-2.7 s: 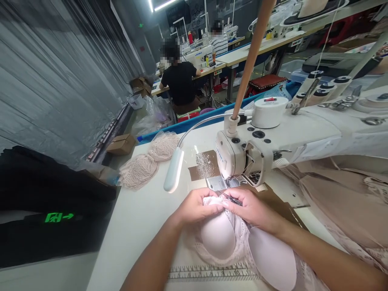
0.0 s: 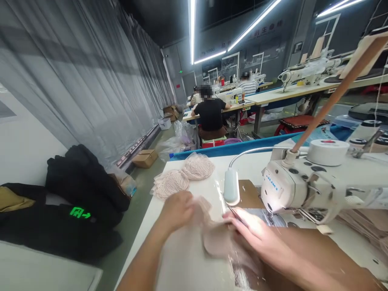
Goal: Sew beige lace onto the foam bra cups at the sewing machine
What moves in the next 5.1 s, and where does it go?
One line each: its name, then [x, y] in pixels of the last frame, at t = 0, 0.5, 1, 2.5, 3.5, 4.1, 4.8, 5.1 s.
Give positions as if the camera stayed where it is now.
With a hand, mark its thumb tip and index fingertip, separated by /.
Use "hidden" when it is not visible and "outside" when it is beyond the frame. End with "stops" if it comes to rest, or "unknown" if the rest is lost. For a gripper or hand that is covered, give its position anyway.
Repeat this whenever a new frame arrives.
beige lace bra with joined cups: [209, 230] [185, 176] stops
black thread snips: [238, 217] [334, 241] outside outside [339, 290] outside stops
foam bra cup with beige lace: hidden hidden hidden [222, 240] [248, 263] [254, 254] outside outside
foam bra cup with beige lace: hidden hidden hidden outside outside [181, 247] stops
left hand: [189, 206]/[188, 207] [184, 188]/[181, 174] [207, 219]/[203, 204] outside/[244, 254] [211, 254]/[213, 238] [251, 266]/[255, 273] outside outside
right hand: [234, 216]/[228, 223] [214, 190]/[206, 185] outside outside [324, 285]/[301, 266] outside/[310, 280] unknown

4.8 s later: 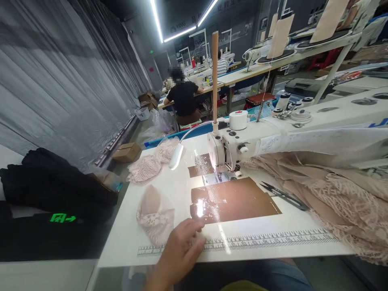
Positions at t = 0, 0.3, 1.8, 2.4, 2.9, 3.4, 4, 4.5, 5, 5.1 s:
foam bra cup with beige lace: [203, 223] [205, 234] [226, 231] [218, 212] [222, 234] [221, 233] [225, 231] [222, 230] [172, 202] [166, 199]
left hand: [205, 239]/[207, 229] outside/[232, 242] [213, 216]/[220, 229] [232, 235]/[231, 220] [219, 230]/[214, 205] [215, 220]/[215, 219] [220, 208]/[216, 218] [217, 212]/[214, 218] [166, 190]/[163, 191] [160, 183]/[157, 186]

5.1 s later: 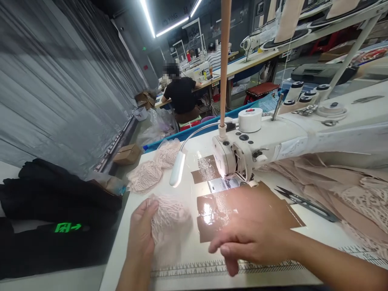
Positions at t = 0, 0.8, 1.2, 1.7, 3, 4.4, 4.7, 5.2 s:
foam bra cup with beige lace: [169, 220] [217, 210] [216, 202] [214, 198] [195, 203] [223, 255] [225, 230] [244, 257]
left hand: [160, 201]/[158, 201] [233, 201]/[233, 211] [229, 193]/[233, 191] [226, 189]/[231, 187] [201, 203]/[197, 193] [225, 287]/[227, 241] [197, 233]/[204, 228] [216, 249]/[208, 211]
right hand: [221, 244]/[209, 251] [243, 203]/[238, 208] [249, 199]/[234, 197] [249, 198]/[233, 195] [239, 198]/[229, 195] [249, 281]/outside [252, 223]/[258, 227] [238, 232]/[234, 235]

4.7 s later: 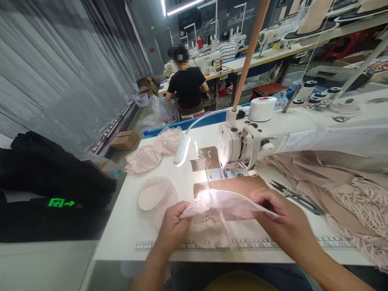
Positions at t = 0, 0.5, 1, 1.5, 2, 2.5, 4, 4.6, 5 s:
foam bra cup with beige lace: [221, 212] [236, 235] [229, 226] [226, 222] [234, 254] [226, 242] hidden [209, 187] [211, 190]
left hand: [194, 213]/[200, 210] [212, 225]/[206, 195] [210, 220]/[214, 213] [234, 241]/[229, 212] [209, 250]/[201, 209] [222, 244]/[218, 235] unknown
right hand: [248, 208]/[253, 211] [234, 214]/[229, 217] unknown

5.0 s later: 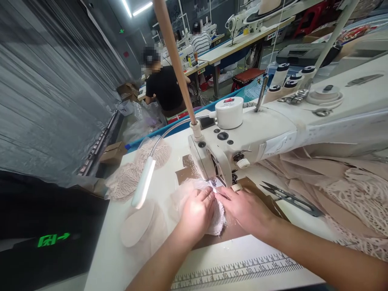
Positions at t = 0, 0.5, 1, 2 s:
foam bra cup with beige lace: [199, 206] [197, 198] [195, 193] [219, 238]
left hand: [214, 200]/[219, 194] [211, 194]/[215, 194] [206, 190]/[210, 186] [219, 216]/[217, 195]

